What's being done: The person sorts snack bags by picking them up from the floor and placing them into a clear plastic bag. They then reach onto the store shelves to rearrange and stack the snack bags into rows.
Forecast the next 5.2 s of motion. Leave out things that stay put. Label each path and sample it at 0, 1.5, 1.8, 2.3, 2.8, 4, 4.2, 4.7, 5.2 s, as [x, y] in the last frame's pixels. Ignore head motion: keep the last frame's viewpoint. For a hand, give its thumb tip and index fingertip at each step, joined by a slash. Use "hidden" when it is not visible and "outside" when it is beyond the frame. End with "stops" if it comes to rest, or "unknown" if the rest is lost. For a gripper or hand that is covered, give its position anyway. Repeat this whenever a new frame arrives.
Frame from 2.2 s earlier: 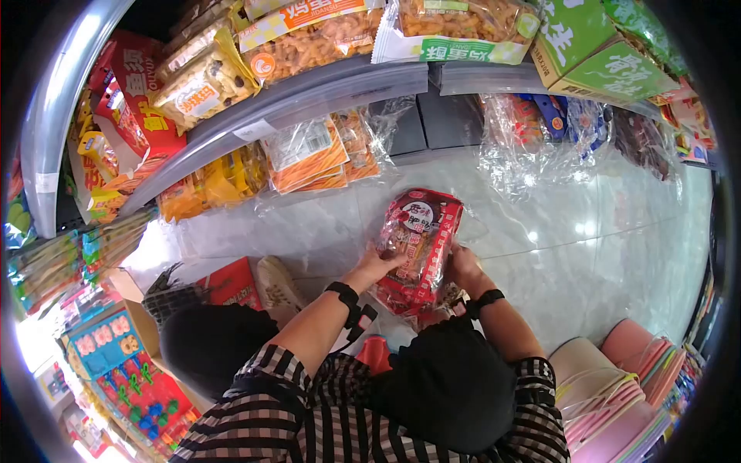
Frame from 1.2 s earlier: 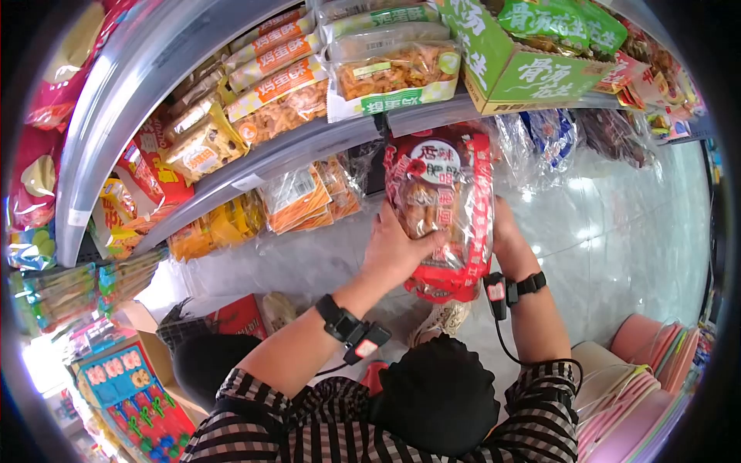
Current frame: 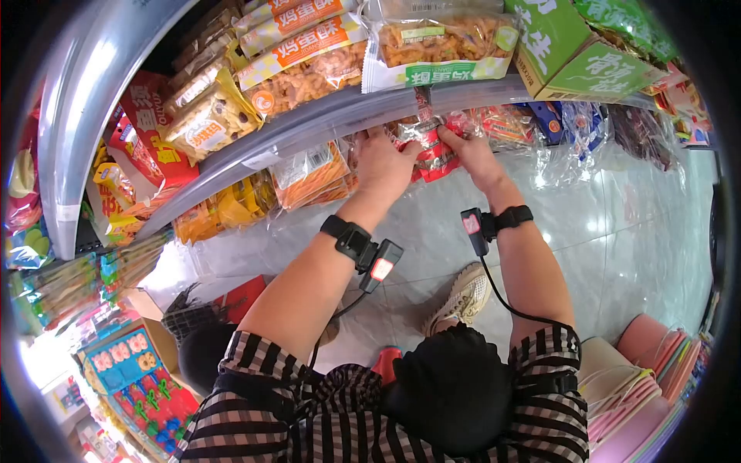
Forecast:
stack of red snack packs: [428, 145] [386, 155] [394, 153] [392, 149] [394, 152] [420, 158] stops
left hand: [414, 142]/[376, 117] [344, 139]/[317, 119] [347, 178]/[332, 139] [300, 140]/[289, 130] [301, 164]/[274, 147] [301, 180]/[275, 155] [405, 199]/[408, 150] [407, 233]/[408, 187] [337, 328]/[344, 293]
right hand: [441, 132]/[441, 128] [397, 173]/[394, 132] [388, 185]/[376, 145] [390, 183]/[379, 139] [391, 179]/[377, 134] [455, 194]/[468, 170] [477, 189]/[494, 173] [490, 200]/[494, 192] [534, 236]/[536, 224]

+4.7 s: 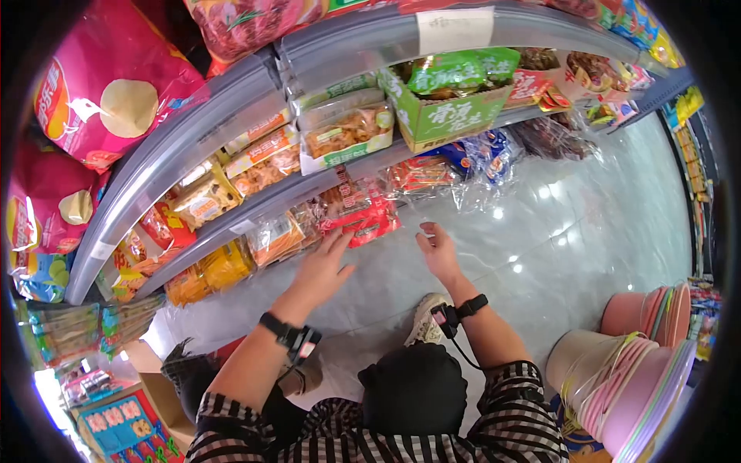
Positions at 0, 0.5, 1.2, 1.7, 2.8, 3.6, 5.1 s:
blue snack packs in clear plastic: [477, 156] [477, 156] [477, 156] [477, 156] [475, 158] [531, 184] [530, 288]
left hand: [352, 269]/[348, 236] [311, 345]/[311, 316] [306, 343]/[306, 310] [315, 348]/[316, 315] [315, 346]/[316, 315] [315, 349]/[317, 318] [313, 344]/[314, 316]
right hand: [419, 235]/[423, 228] [460, 253]/[462, 243] [473, 188]/[483, 174] [472, 181]/[467, 188] [474, 200]/[495, 165] [597, 208]/[599, 200] [459, 179]/[454, 166]

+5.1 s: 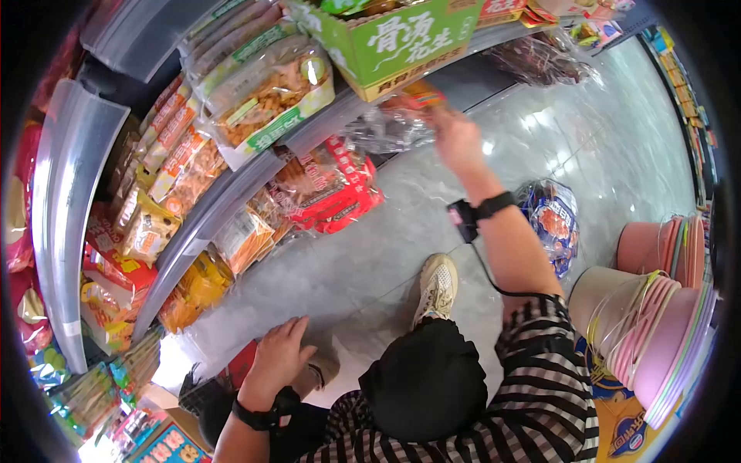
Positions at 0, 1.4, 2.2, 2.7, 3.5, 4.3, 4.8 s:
stack of red snack packs: [328, 185] [331, 187] [403, 248] [377, 268] [368, 265] stops
red-edged orange snack packs in clear plastic: [402, 113] [514, 181] stops
left hand: [310, 349]/[305, 319] [297, 167]/[280, 161] [402, 268]/[357, 225] [382, 288]/[340, 254] [301, 216]/[292, 183] [249, 233]/[251, 214] [252, 193]/[230, 174]
right hand: [439, 123]/[429, 109] [332, 129]/[337, 137] [417, 282]/[409, 266] [400, 287]/[397, 281] [331, 165]/[323, 154] [245, 235]/[250, 218] [266, 240]/[250, 215]

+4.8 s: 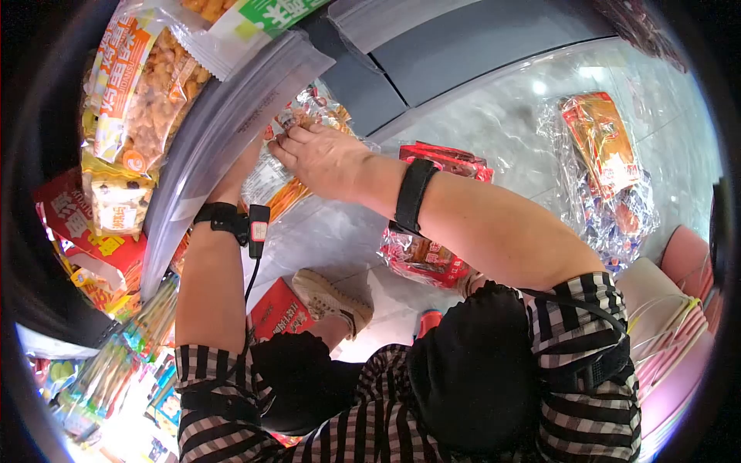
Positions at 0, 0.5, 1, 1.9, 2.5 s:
left hand: [275, 113]/[244, 91] [267, 118]/[252, 123] [268, 118]/[244, 107] [321, 261]/[296, 200] [334, 317]/[325, 271]
right hand: [296, 175]/[273, 142] [360, 23]/[357, 10] [492, 198]/[497, 198] [521, 207]/[525, 202] [392, 44]/[389, 40]

